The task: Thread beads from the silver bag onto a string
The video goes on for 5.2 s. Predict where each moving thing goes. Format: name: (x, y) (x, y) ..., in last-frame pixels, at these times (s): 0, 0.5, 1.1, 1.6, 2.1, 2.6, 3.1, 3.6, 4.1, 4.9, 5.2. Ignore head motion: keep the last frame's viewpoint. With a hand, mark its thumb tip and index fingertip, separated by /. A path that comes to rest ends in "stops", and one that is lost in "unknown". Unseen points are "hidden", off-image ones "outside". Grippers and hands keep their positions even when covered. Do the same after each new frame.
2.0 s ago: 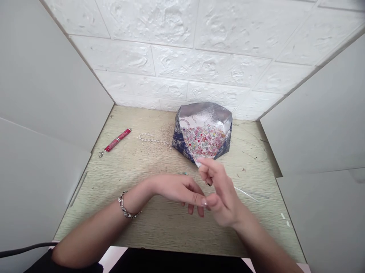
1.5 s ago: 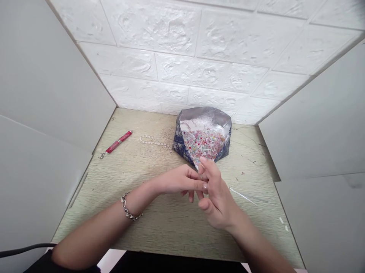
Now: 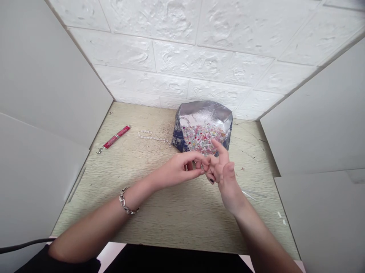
clear string with threaded beads: hidden hidden (181, 172) (181, 173) (181, 172) (181, 172) (180, 173) (181, 172) (182, 172) (199, 159) (199, 159)
left hand: (204, 171)/(207, 170) (206, 175)/(212, 175) (187, 139)/(185, 140) (186, 138)/(186, 140) (182, 137)/(186, 142) (183, 138)/(185, 143) (185, 140)/(187, 145) (190, 145)/(191, 150) (194, 151)/(195, 157) (200, 161)/(201, 166) (199, 161)/(201, 166)
right hand: (232, 161)/(210, 140) (224, 163)/(206, 143) (201, 157)/(200, 158) (200, 158)/(199, 160) (201, 159)/(199, 160) (201, 159)/(196, 156) (196, 157)/(195, 156) (196, 156)/(195, 156) (205, 156)/(204, 154) (204, 158)/(205, 155) (203, 158)/(204, 155)

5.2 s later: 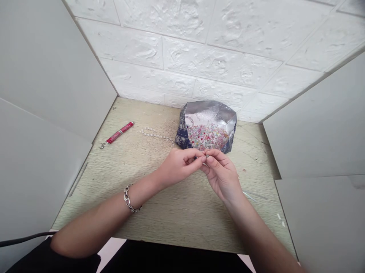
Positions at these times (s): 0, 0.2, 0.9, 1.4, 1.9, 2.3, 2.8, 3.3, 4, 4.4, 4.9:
clear string with threaded beads: (204, 158) (204, 158) (203, 158) (203, 158) (203, 157) (188, 170) (188, 172) (205, 161) (203, 170) (202, 170) (209, 163)
left hand: (204, 160)/(205, 165) (204, 160)/(205, 164) (204, 160)/(203, 165) (204, 160)/(202, 169) (205, 157)/(206, 166) (206, 159)/(204, 165) (207, 163)/(206, 167) (206, 161)/(205, 165) (197, 173)/(200, 175) (196, 171)/(196, 168) (205, 165)/(208, 159)
right hand: (209, 157)/(209, 154) (209, 157)/(209, 155) (208, 158)/(209, 155) (206, 159)/(208, 156) (203, 161)/(206, 157) (207, 161)/(207, 161) (214, 165)/(214, 154) (259, 156)/(253, 160) (262, 160)/(252, 160) (267, 160)/(257, 154) (292, 194)/(282, 145)

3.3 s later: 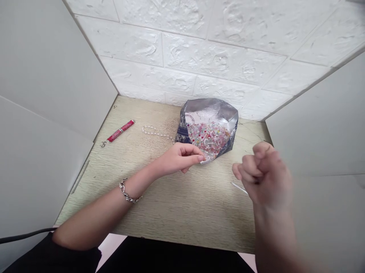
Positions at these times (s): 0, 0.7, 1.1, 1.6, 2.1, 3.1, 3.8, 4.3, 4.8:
clear string with threaded beads: (205, 159) (203, 168) (202, 168) (209, 161) (210, 170) (205, 164) (186, 169) stops
left hand: (206, 160)/(205, 163) (197, 171)/(200, 173) (197, 169)/(197, 166) (205, 163)/(209, 158) (211, 171)/(200, 182) (209, 167)/(201, 167) (180, 133)/(174, 137) (177, 130)/(171, 134) (176, 130)/(170, 133)
right hand: (260, 154)/(254, 159) (263, 159)/(253, 158) (268, 159)/(258, 152) (293, 193)/(284, 143) (207, 197)/(211, 151) (214, 176)/(215, 144) (203, 131)/(200, 133) (198, 133)/(196, 136) (202, 134)/(201, 137)

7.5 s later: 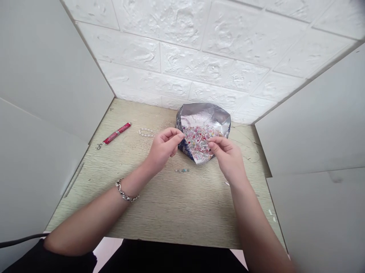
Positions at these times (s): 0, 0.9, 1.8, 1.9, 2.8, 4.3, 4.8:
small pinkish bead: (208, 142) (207, 149) (200, 152) (200, 152) (196, 153) hidden hidden
left hand: (184, 136)/(181, 139) (195, 149)/(194, 152) (198, 154)/(198, 158) (197, 155)/(197, 158) (194, 158)/(193, 161) (193, 158)/(193, 161) (199, 155)/(196, 160)
right hand: (208, 143)/(207, 143) (212, 146)/(209, 149) (202, 152)/(199, 149) (202, 152)/(199, 149) (199, 155)/(193, 153) (199, 155)/(193, 153) (203, 154)/(194, 153)

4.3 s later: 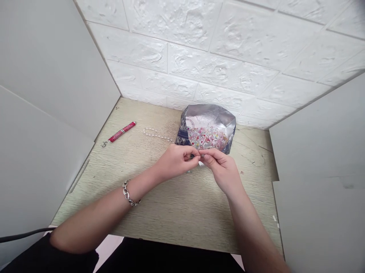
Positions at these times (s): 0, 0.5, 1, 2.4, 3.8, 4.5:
clear string with threaded beads: (189, 171) (187, 171) (187, 171) (188, 171) (189, 171) (206, 152)
left hand: (197, 159)/(197, 162) (204, 156)/(200, 161) (205, 156)/(201, 161) (207, 147)/(201, 152) (201, 143)/(197, 146) (200, 153)/(197, 153)
right hand: (203, 156)/(197, 154) (208, 156)/(199, 154) (207, 156)/(200, 153) (220, 147)/(218, 152) (227, 147)/(219, 153) (214, 153)/(210, 154)

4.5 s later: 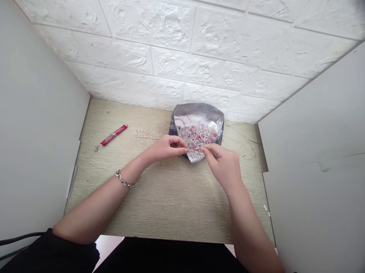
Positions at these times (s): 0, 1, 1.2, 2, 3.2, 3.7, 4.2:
clear string with threaded beads: (195, 149) (216, 146) (219, 143) (221, 148) (203, 142) (196, 129) (196, 116)
left hand: (189, 151)/(187, 152) (216, 123)/(222, 136) (229, 126)/(228, 135) (225, 151)/(216, 156) (203, 141)/(186, 145) (197, 127)/(184, 136) (197, 112)/(195, 121)
right hand: (202, 150)/(199, 151) (221, 145)/(219, 129) (238, 146)/(235, 124) (220, 154)/(221, 135) unknown

